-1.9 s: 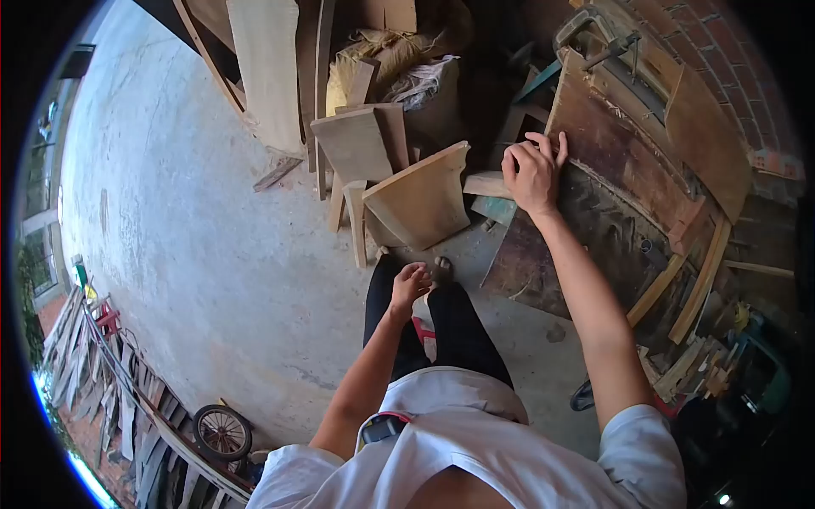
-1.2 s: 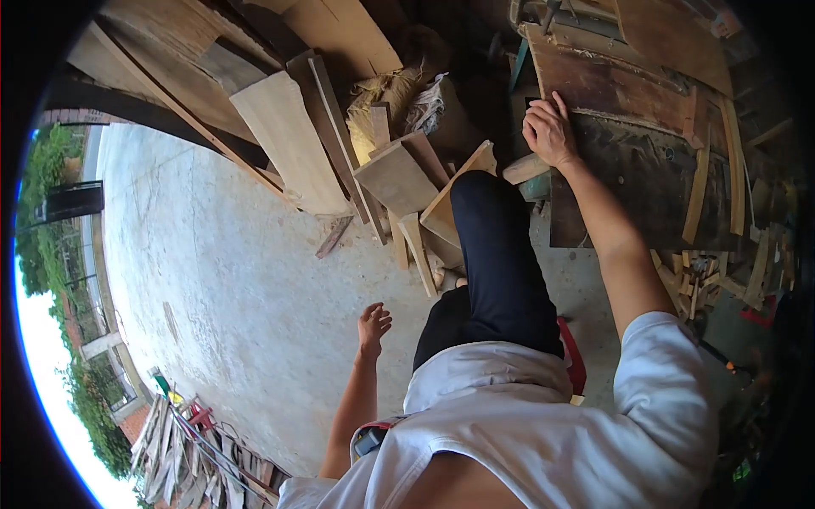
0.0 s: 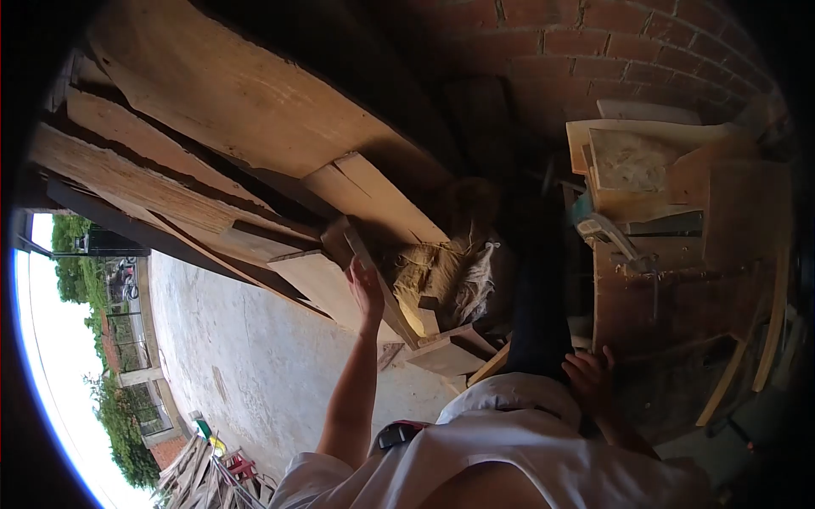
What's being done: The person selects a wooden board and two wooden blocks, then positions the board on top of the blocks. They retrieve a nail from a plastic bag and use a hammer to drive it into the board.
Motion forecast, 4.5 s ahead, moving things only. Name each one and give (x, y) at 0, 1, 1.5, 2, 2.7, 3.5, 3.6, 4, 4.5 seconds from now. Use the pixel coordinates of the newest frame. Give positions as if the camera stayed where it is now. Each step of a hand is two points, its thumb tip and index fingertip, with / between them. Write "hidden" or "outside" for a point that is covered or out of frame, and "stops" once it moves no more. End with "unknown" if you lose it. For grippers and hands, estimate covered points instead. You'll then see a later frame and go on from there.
rough wedge-shaped wood slab: hidden (615, 173) (619, 171) (590, 92) (538, 141) (495, 208) stops
left hand: (372, 267)/(358, 253) (374, 177)/(364, 157) unknown
right hand: (575, 375)/(568, 364) (566, 162)/(569, 161) (613, 166)/(609, 171) (574, 120)/(585, 121) (505, 181)/(518, 172) (516, 242)/(511, 231) (520, 233)/(515, 230) (552, 151)/(556, 146) (572, 181)/(584, 187)

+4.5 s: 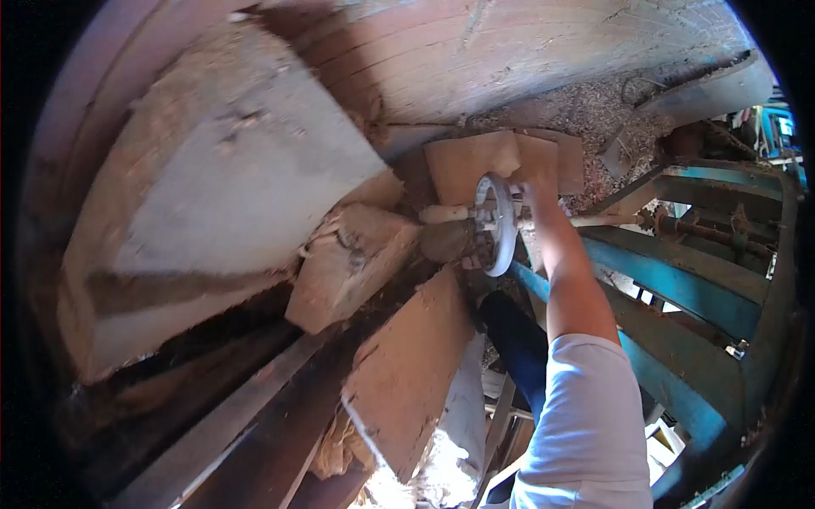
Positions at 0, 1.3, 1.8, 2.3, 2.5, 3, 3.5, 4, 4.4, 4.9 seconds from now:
thick wavy pale wood piece: (469, 160) (644, 438) hidden hidden (694, 478) (693, 487) stops
brown board with rounded corners: (539, 158) hidden hidden hidden hidden hidden hidden (529, 174) stops
right hand: (509, 178)/(526, 176) (586, 505)/(652, 475) unknown

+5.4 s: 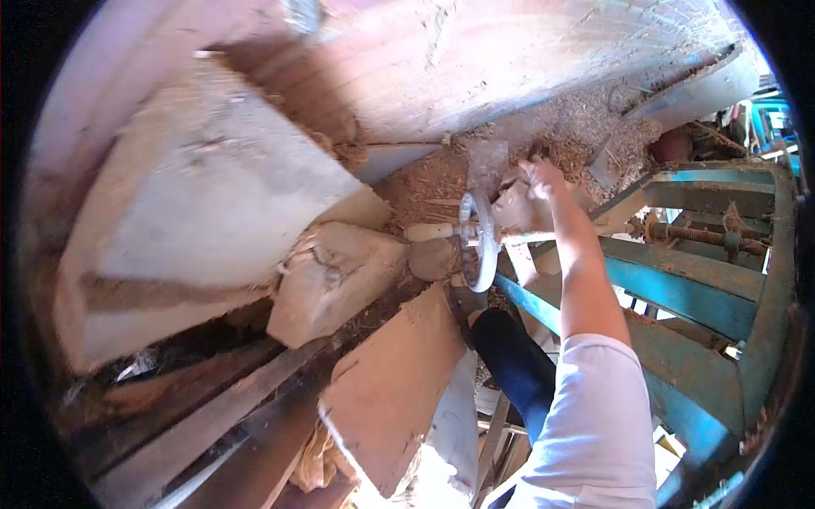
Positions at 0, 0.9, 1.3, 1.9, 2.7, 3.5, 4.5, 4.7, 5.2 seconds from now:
brown board with rounded corners: (525, 207) (512, 325) hidden outside outside outside hidden hidden (760, 416)
thin tan board with jagged edge: hidden hidden hidden outside outside outside (695, 462) (739, 420) (778, 325)
right hand: (529, 193)/(519, 160) (534, 465)/(616, 459) unknown

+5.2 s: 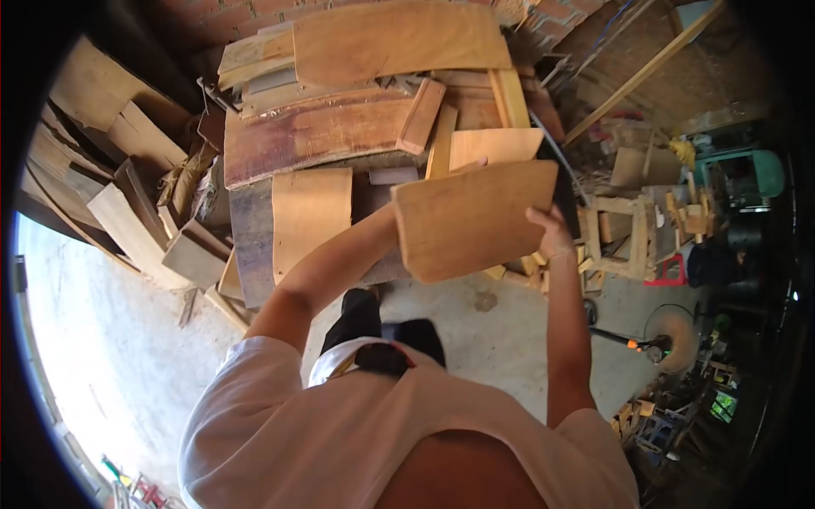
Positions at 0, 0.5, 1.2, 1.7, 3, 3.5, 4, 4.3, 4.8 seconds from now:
brown board with rounded corners: (474, 220) (506, 213) (477, 318) (469, 388) (473, 314) (453, 286) stops
thin tan board with jagged edge: (494, 146) (474, 159) (474, 159) (474, 159) hidden hidden hidden hidden hidden
flat yellow wooden slat: (441, 143) (438, 175) (414, 163) (414, 163) hidden hidden hidden hidden hidden
left hand: (475, 158)/(498, 174) (434, 217)/(422, 214) (467, 367)/(470, 343) (453, 418)/(438, 392) (452, 326)/(445, 332) (440, 320)/(435, 316) (438, 298)/(436, 300) (447, 307)/(436, 305) (444, 309)/(437, 305)
right hand: (528, 209)/(523, 191) (543, 211)/(539, 195) (494, 312)/(475, 281) (515, 413)/(502, 402) (492, 296)/(492, 296) (481, 292)/(480, 283) (473, 279)/(475, 275) (478, 287)/(476, 278) (461, 291)/(455, 281)

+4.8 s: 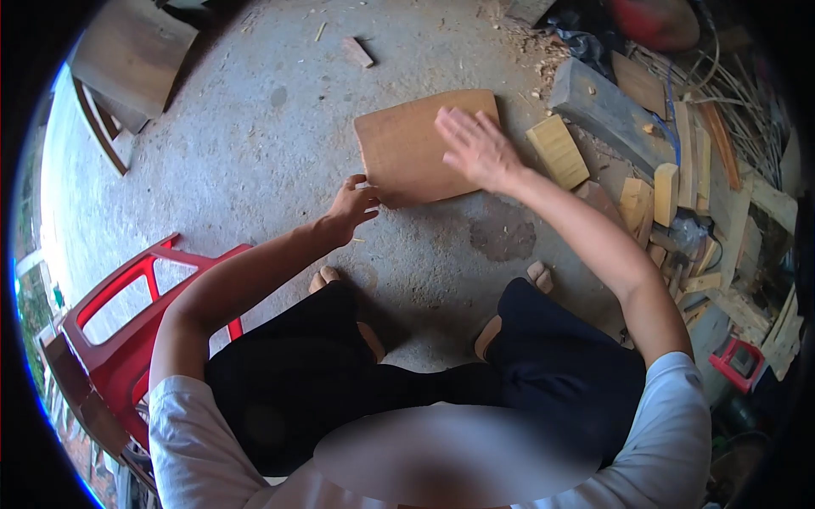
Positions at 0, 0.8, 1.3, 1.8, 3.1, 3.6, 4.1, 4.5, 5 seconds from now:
brown board with rounded corners: (424, 148) (444, 156) (433, 150) (433, 147) (412, 162) (369, 143) (331, 125) (402, 87) (362, 96)
narrow yellow wooden block: (665, 193) (665, 193) (665, 193) (665, 193) (669, 193) (670, 161) (487, 64) (490, 75) (495, 55)
left hand: (377, 189)/(371, 178) (388, 160)/(393, 157) (364, 174)/(365, 134) (357, 183)/(354, 140) (358, 140)/(366, 152) (292, 127)/(314, 140) (254, 123)/(282, 130) (315, 68)/(341, 88) (285, 86)/(305, 100)
right hand: (446, 161)/(438, 124) (526, 130)/(519, 130) (514, 156)/(507, 145) (514, 148)/(509, 131) (648, 207)/(676, 204) (655, 156)/(681, 142) (460, 58)/(499, 30) (511, 96)/(520, 73) (511, 66)/(510, 68)

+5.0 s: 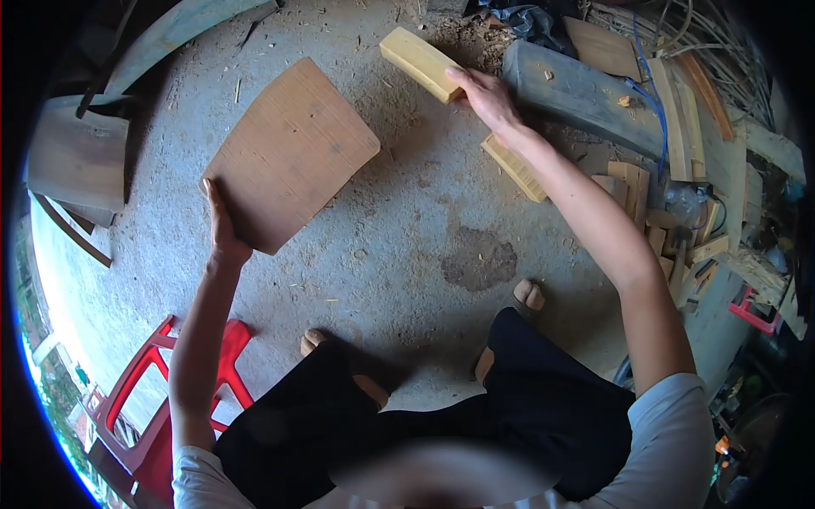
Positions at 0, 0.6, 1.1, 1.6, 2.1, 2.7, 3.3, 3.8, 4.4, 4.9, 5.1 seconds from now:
brown board with rounded corners: (292, 154) (383, 97) (388, 89) (387, 89) (384, 88) (389, 88) (382, 81) stops
narrow yellow wooden block: (423, 64) hidden hidden hidden hidden hidden hidden hidden (459, 91) stops
wide yellow wooden block: (514, 168) (514, 168) (514, 168) (514, 168) (514, 168) (514, 168) (418, 180) (403, 142) (392, 137) (386, 143) (386, 143)
left hand: (207, 177)/(239, 175) (280, 101)/(316, 112) (321, 97)/(339, 101) (324, 108)/(338, 108) (323, 110)/(336, 110) (325, 110)/(338, 110) (299, 96)/(312, 98) (296, 99)/(313, 101) (293, 95)/(309, 96) (293, 95)/(306, 95) (300, 96)/(313, 97)
right hand: (441, 75)/(446, 73) (478, 84)/(460, 77) (516, 143)/(502, 142) (595, 228)/(629, 211) (591, 244)/(625, 235) (532, 207)/(564, 164) (441, 213)/(436, 189) (398, 142)/(398, 125) (390, 159)/(405, 160) (454, 177)/(459, 159) (387, 165)/(425, 121)

